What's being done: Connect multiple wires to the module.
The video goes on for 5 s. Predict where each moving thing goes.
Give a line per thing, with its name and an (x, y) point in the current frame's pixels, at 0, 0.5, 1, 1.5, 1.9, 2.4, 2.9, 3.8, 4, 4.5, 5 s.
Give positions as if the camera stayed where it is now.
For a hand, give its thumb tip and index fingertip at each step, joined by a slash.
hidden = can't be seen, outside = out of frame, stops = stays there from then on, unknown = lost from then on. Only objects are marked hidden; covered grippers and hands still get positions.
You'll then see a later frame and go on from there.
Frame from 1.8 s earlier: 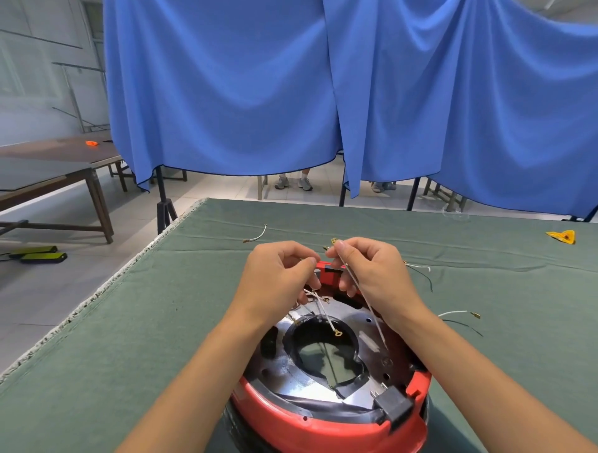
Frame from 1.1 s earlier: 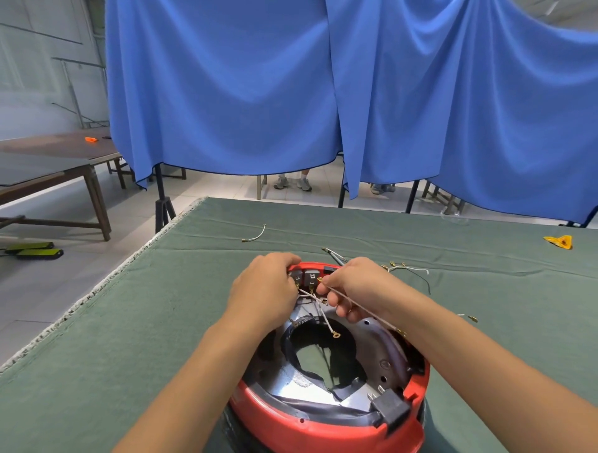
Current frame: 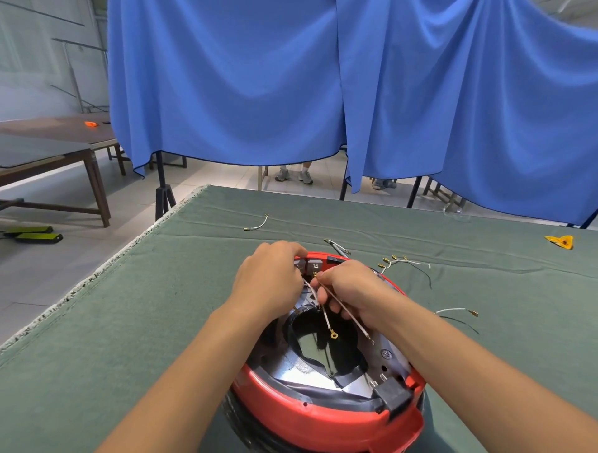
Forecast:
red round appliance base: (324, 358) (324, 357) (322, 356) (324, 354) (324, 352) (325, 347) (323, 345) (327, 346) stops
white multi-terminal wire harness: (394, 262) (394, 262) (394, 262) (394, 262) (394, 262) (394, 262) (394, 262) (341, 234) (320, 237) (306, 216) (304, 241)
left hand: (286, 265)/(307, 247) (285, 269)/(305, 248) (286, 276)/(308, 251) (281, 265)/(303, 247) (287, 274)/(306, 250) (290, 268)/(307, 253) (288, 261)/(305, 250) (292, 258)/(307, 251) (280, 235)/(307, 239) (293, 243)/(297, 223) (288, 252)/(307, 232)
right hand: (321, 277)/(309, 288) (320, 276)/(311, 286) (316, 271)/(308, 283) (314, 277)/(315, 295) (310, 269)/(312, 290) (387, 251)/(382, 251) (386, 292)/(390, 296) (382, 226)/(382, 234) (352, 235)/(356, 242) (311, 273)/(320, 280) (357, 232)/(357, 244)

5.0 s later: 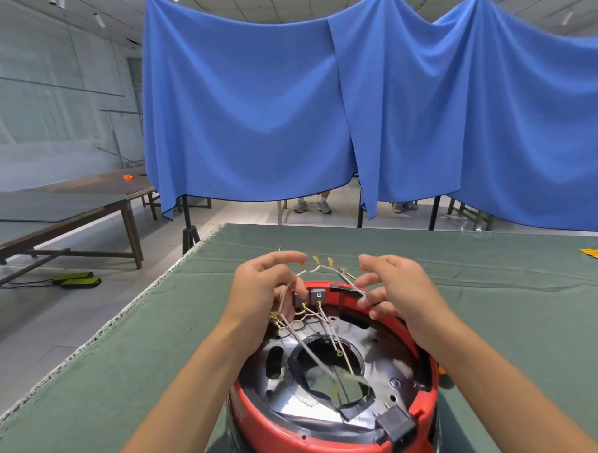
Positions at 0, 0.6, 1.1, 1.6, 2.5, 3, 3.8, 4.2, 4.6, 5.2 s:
red round appliance base: (335, 375) (335, 375) (335, 375) (335, 382) (339, 387) (339, 381) (338, 386) stops
white multi-terminal wire harness: (305, 271) (310, 277) (309, 295) (313, 306) (311, 310) (317, 310) (308, 311) stops
left hand: (290, 282)/(307, 262) (297, 282)/(311, 249) (289, 271)/(307, 271) (297, 285)/(304, 277) (300, 300)/(309, 279) (306, 295)/(315, 273) (292, 297)/(314, 281) (291, 298)/(313, 280) (293, 297)/(313, 282) (290, 295)/(314, 290)
right hand: (357, 258)/(358, 270) (344, 276)/(345, 281) (334, 292)/(335, 295) (326, 301)/(323, 309) (318, 301)/(319, 312) (318, 300)/(319, 311) (318, 304)/(321, 308) (319, 304)/(320, 309) (318, 303)/(320, 309) (316, 305)/(318, 305)

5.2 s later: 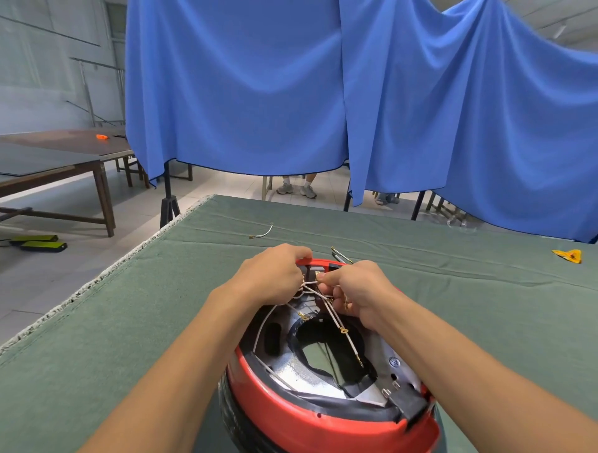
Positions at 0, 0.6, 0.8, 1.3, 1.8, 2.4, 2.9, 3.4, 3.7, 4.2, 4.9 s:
white multi-terminal wire harness: (306, 287) (298, 287) (296, 288) (293, 294) (294, 295) (294, 295) (293, 295) stops
left hand: (290, 269)/(314, 266) (284, 263)/(308, 257) (283, 268)/(303, 259) (285, 267)/(303, 258) (283, 268)/(304, 258) (284, 268)/(303, 257) (283, 267)/(303, 255) (277, 265)/(296, 259) (278, 263)/(297, 259) (276, 262)/(296, 259) (274, 270)/(298, 258)
right hand: (315, 282)/(318, 281) (317, 274)/(316, 287) (322, 263)/(323, 274) (294, 268)/(302, 279) (303, 279)/(305, 288) (305, 279)/(308, 288) (306, 277)/(307, 291) (301, 274)/(302, 288) (305, 267)/(304, 283) (307, 267)/(306, 283) (316, 265)/(315, 280)

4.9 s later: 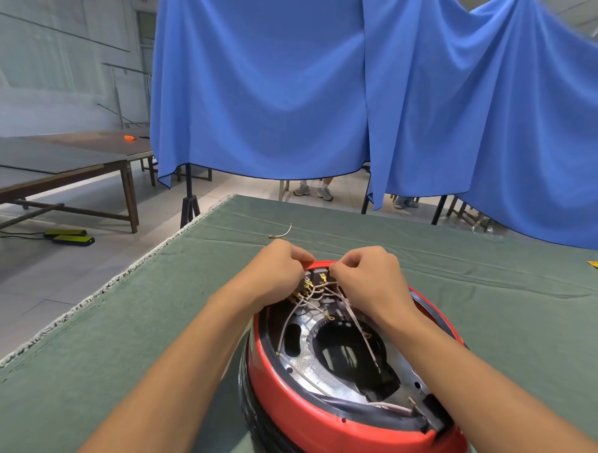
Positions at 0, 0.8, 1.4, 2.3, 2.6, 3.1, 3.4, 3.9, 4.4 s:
white multi-terminal wire harness: (308, 295) (303, 300) (305, 301) (301, 298) (298, 299) (300, 295) (298, 296) stops
left hand: (294, 270)/(318, 259) (301, 267)/(313, 268) (301, 267)/(311, 268) (294, 262)/(305, 267) (296, 262)/(305, 265) (290, 264)/(300, 269) (289, 266)/(294, 271) (288, 268)/(295, 276) (288, 265)/(295, 271)
right hand: (337, 267)/(336, 281) (300, 279)/(308, 290) (304, 279)/(314, 292) (308, 269)/(311, 288) (308, 268)/(312, 284) (317, 258)/(316, 275) (308, 269)/(303, 278) (292, 287)/(301, 295) (295, 283)/(305, 295)

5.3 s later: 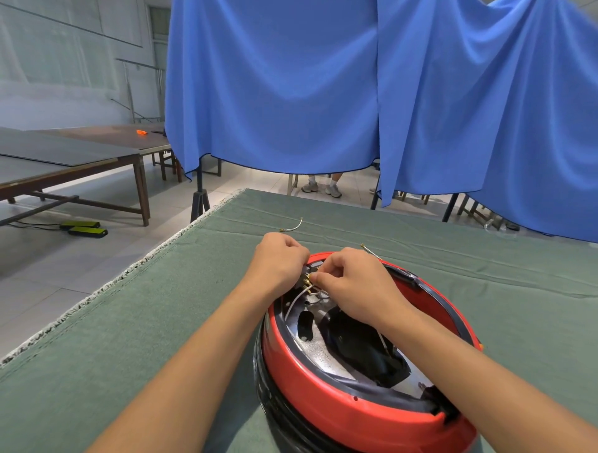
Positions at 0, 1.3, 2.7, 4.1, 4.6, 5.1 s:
red round appliance base: (368, 355) (368, 354) (363, 352) (360, 374) (321, 350) (331, 336)
white multi-terminal wire harness: (307, 287) (307, 287) (368, 368) stops
left hand: (300, 257)/(308, 264) (299, 257)/(313, 259) (312, 254)/(305, 254) (324, 279)/(319, 275) (291, 262)/(303, 251) (294, 251)/(307, 247)
right hand: (307, 270)/(320, 286) (299, 273)/(312, 285) (357, 241)/(347, 244) (319, 277)/(313, 268) (356, 265)/(353, 271) (389, 247)/(381, 246)

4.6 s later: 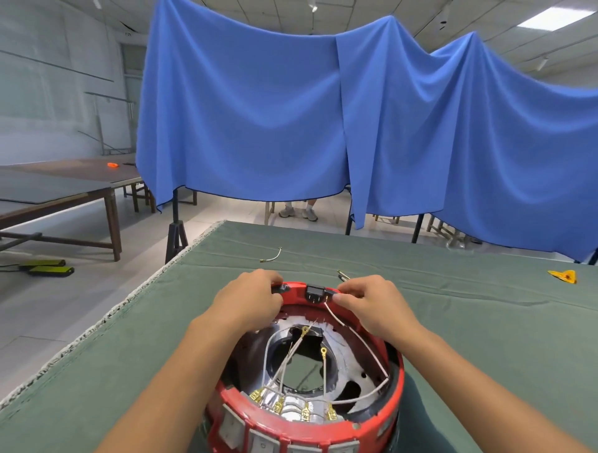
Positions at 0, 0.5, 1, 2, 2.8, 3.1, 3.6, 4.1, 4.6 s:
red round appliance base: (305, 375) (314, 361) (315, 363) (317, 373) (316, 372) (316, 372) (316, 372) (315, 373) (327, 377)
short white wire: (344, 275) (344, 275) (346, 269) (306, 274) (328, 269) (319, 276) (310, 282) (325, 281) (322, 278)
left hand: (273, 293)/(283, 281) (274, 283)/(287, 277) (272, 285)/(286, 280) (275, 284)/(280, 281) (270, 287)/(286, 273) (305, 269)/(315, 269) (301, 268)/(308, 286) (292, 282)/(304, 264) (290, 301)/(295, 291)
right hand: (332, 292)/(330, 297) (361, 271)/(354, 271) (358, 275)/(355, 279) (314, 273)/(310, 283) (338, 267)/(336, 282) (329, 274)/(328, 289) (306, 281)/(312, 293) (326, 268)/(327, 286) (323, 275)/(328, 291)

